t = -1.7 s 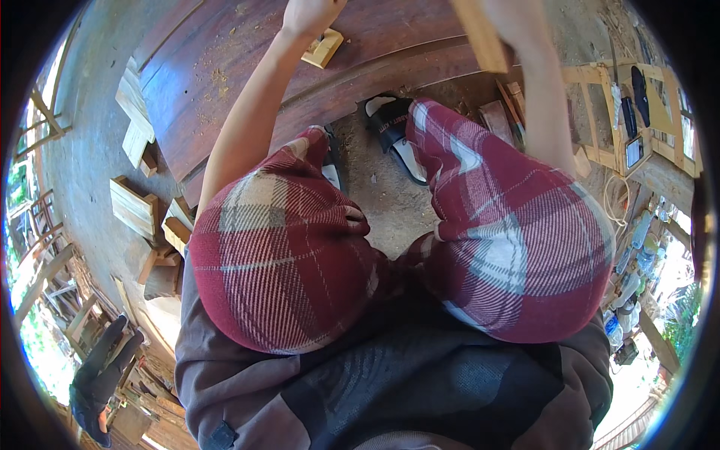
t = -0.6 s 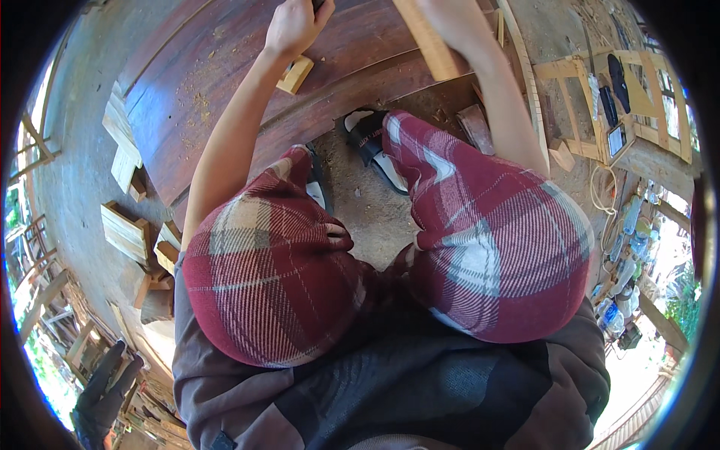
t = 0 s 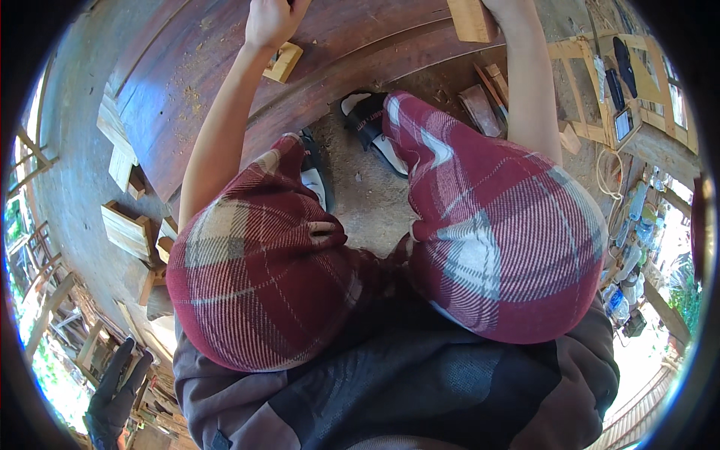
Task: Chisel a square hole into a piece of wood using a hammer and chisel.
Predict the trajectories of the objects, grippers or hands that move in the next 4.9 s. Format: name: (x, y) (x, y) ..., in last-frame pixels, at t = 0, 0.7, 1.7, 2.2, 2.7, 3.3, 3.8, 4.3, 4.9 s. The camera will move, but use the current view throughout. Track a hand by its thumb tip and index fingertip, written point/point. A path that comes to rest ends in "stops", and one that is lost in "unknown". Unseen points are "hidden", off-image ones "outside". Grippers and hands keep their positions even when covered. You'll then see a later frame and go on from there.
chisel with dark handle: outside (241, 11) (183, 54) (180, 109) (178, 117) (161, 110) (240, 52) (235, 54) outside
long wooden mallet stick: (468, 9) outside (360, 31) (356, 25) (359, 21) (362, 25) (365, 28) stops
small wood block with square hole: (282, 62) (282, 62) (194, 54) (169, 93) (166, 100) (177, 89) (282, 51) (285, 43) (299, 39)
left hand: outside outside (191, 61)/(183, 60) (178, 103)/(176, 101) (170, 114)/(171, 115) (169, 104)/(164, 109) (263, 54)/(247, 67) (264, 51)/(252, 67) outside
right hand: outside outside (372, 59)/(382, 17) (373, 51)/(381, 12) (377, 50)/(383, 12) (377, 51)/(384, 15) stops

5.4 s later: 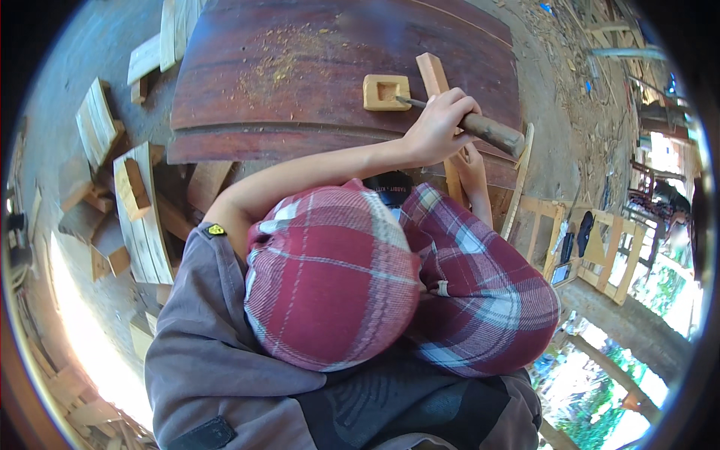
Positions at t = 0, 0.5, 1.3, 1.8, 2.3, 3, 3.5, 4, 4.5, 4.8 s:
chisel with dark handle: (461, 118) (376, 30) (465, 101) (451, 96) (441, 88) (445, 80) (458, 89) (447, 81) (446, 80) (449, 74)
long wooden mallet stick: (446, 126) (476, 159) (458, 157) (458, 151) (455, 145) (476, 148) (549, 124) (558, 130) (544, 120) (599, 140)
left hand: (469, 130)/(474, 114) (402, 9)/(392, 8) (483, 109)/(482, 90) (468, 105)/(463, 93) (460, 96)/(453, 79) (463, 88)/(460, 71) (476, 100)/(472, 85) (466, 85)/(456, 70) (465, 84)/(456, 70) (469, 78)/(459, 64)
right hand: (444, 149)/(452, 130) (485, 190)/(488, 154) (462, 192)/(474, 151) (464, 187)/(475, 152) (463, 188)/(473, 151) (481, 191)/(490, 155) (544, 181)/(578, 148) (540, 195)/(566, 163) (533, 199)/(567, 159) (568, 197)/(583, 162)

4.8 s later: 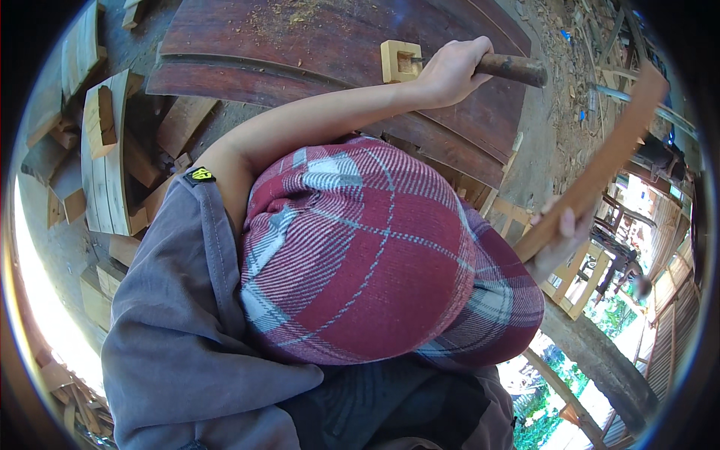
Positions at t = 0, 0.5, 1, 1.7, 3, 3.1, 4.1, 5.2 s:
chisel with dark handle: (474, 64) (484, 66) (487, 68) (478, 79) (466, 103) (466, 102) (469, 74) (479, 81)
long wooden mallet stick: (601, 169) (552, 141) (552, 139) (546, 142) (521, 145) (520, 149) (534, 148) (546, 141)
left hand: (492, 74)/(487, 59) (499, 75)/(495, 59) (498, 78)/(497, 64) (492, 89)/(495, 76) (479, 122)/(478, 107) (479, 119)/(478, 104) (483, 88)/(479, 75) (496, 97)/(494, 86)
right hand: (562, 211)/(578, 182) (533, 179)/(555, 159) (535, 174)/(550, 154) (527, 190)/(539, 164) (507, 187)/(526, 161) (507, 187)/(526, 161) (514, 193)/(539, 166) (535, 185)/(543, 170)

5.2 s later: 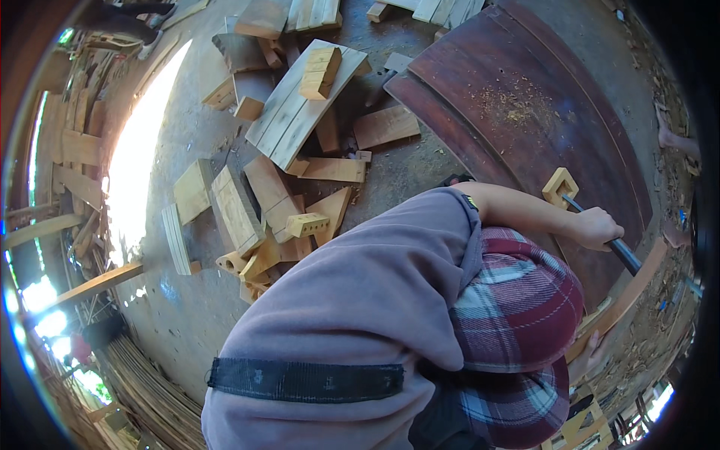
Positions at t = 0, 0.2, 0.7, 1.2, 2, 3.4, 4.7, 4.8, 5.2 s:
chisel with dark handle: (602, 233) (597, 235) (597, 240) (592, 236) (604, 226) (595, 230) (592, 218) stops
long wooden mallet stick: (624, 301) (622, 300) (619, 302) (618, 313) (627, 329) (612, 317) (606, 296) (612, 312) (613, 317)
left hand: (607, 251)/(610, 241) (603, 256)/(603, 246) (601, 262)/(603, 252) (599, 254)/(603, 243) (610, 243)/(612, 233) (601, 245)/(606, 237) (598, 233)/(602, 224) stops
right hand: (601, 333)/(611, 326) (602, 333)/(614, 325) (598, 334)/(613, 326) (592, 339)/(610, 334) (595, 352)/(611, 350) (589, 329)/(601, 323) (587, 314)/(601, 311) (593, 321)/(605, 316) (594, 320)/(602, 315)

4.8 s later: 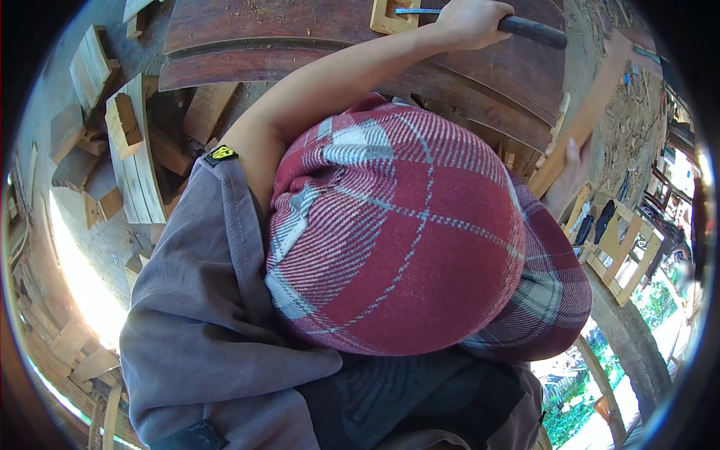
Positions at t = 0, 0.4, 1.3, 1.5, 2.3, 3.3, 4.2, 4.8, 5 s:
chisel with dark handle: (484, 20) (484, 25) (473, 19) (469, 21) (479, 13) (475, 6) (390, 3) stops
long wooden mallet stick: (585, 117) (590, 123) (577, 118) (556, 99) (585, 115) (561, 95) (585, 124) (556, 110) (567, 116)
left hand: (506, 32)/(505, 20) (506, 35)/(503, 26) (498, 30)/(493, 22) (494, 31)/(490, 24) (510, 24)/(506, 16) (504, 13)/(499, 7) (498, 13)/(491, 4) (492, 17)/(486, 8) (498, 17)/(492, 9)
right hand: (567, 139)/(579, 125) (568, 138)/(574, 125) (559, 138)/(551, 130) (543, 131)/(545, 117) (569, 160)/(568, 138) (546, 129)/(555, 111) (566, 135)/(560, 121) (550, 124)/(551, 109) (555, 127)/(548, 115)

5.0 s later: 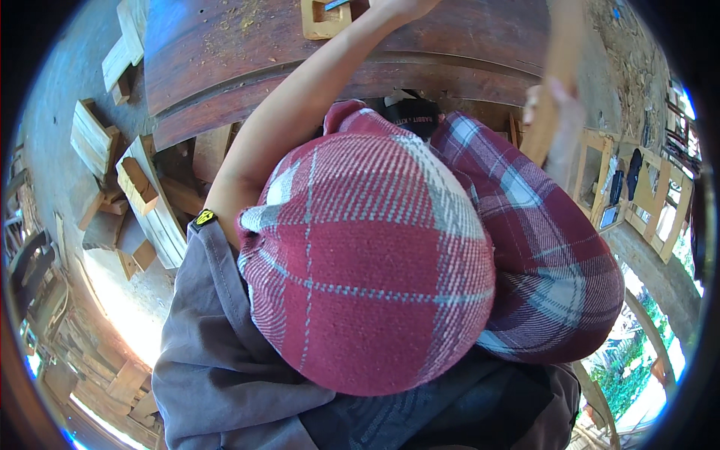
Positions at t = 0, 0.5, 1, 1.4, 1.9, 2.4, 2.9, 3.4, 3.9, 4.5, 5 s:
chisel with dark handle: (340, 3) (335, 6) (330, 7) (330, 6) outside outside outside outside outside outside outside
long wooden mallet stick: (560, 65) (552, 65) (583, 73) (575, 64) (527, 51) (565, 49) (555, 49) (505, 49) (546, 55) (482, 29) (455, 24)
right hand: (550, 82)/(541, 70) (547, 88)/(552, 62) (556, 88)/(555, 61) (557, 79)/(550, 60) (526, 71)/(539, 42) (556, 67)/(547, 43) (545, 55)/(540, 34) (513, 52)/(520, 19) (533, 52)/(532, 28) (475, 59)/(495, 35) (449, 46)/(471, 29)

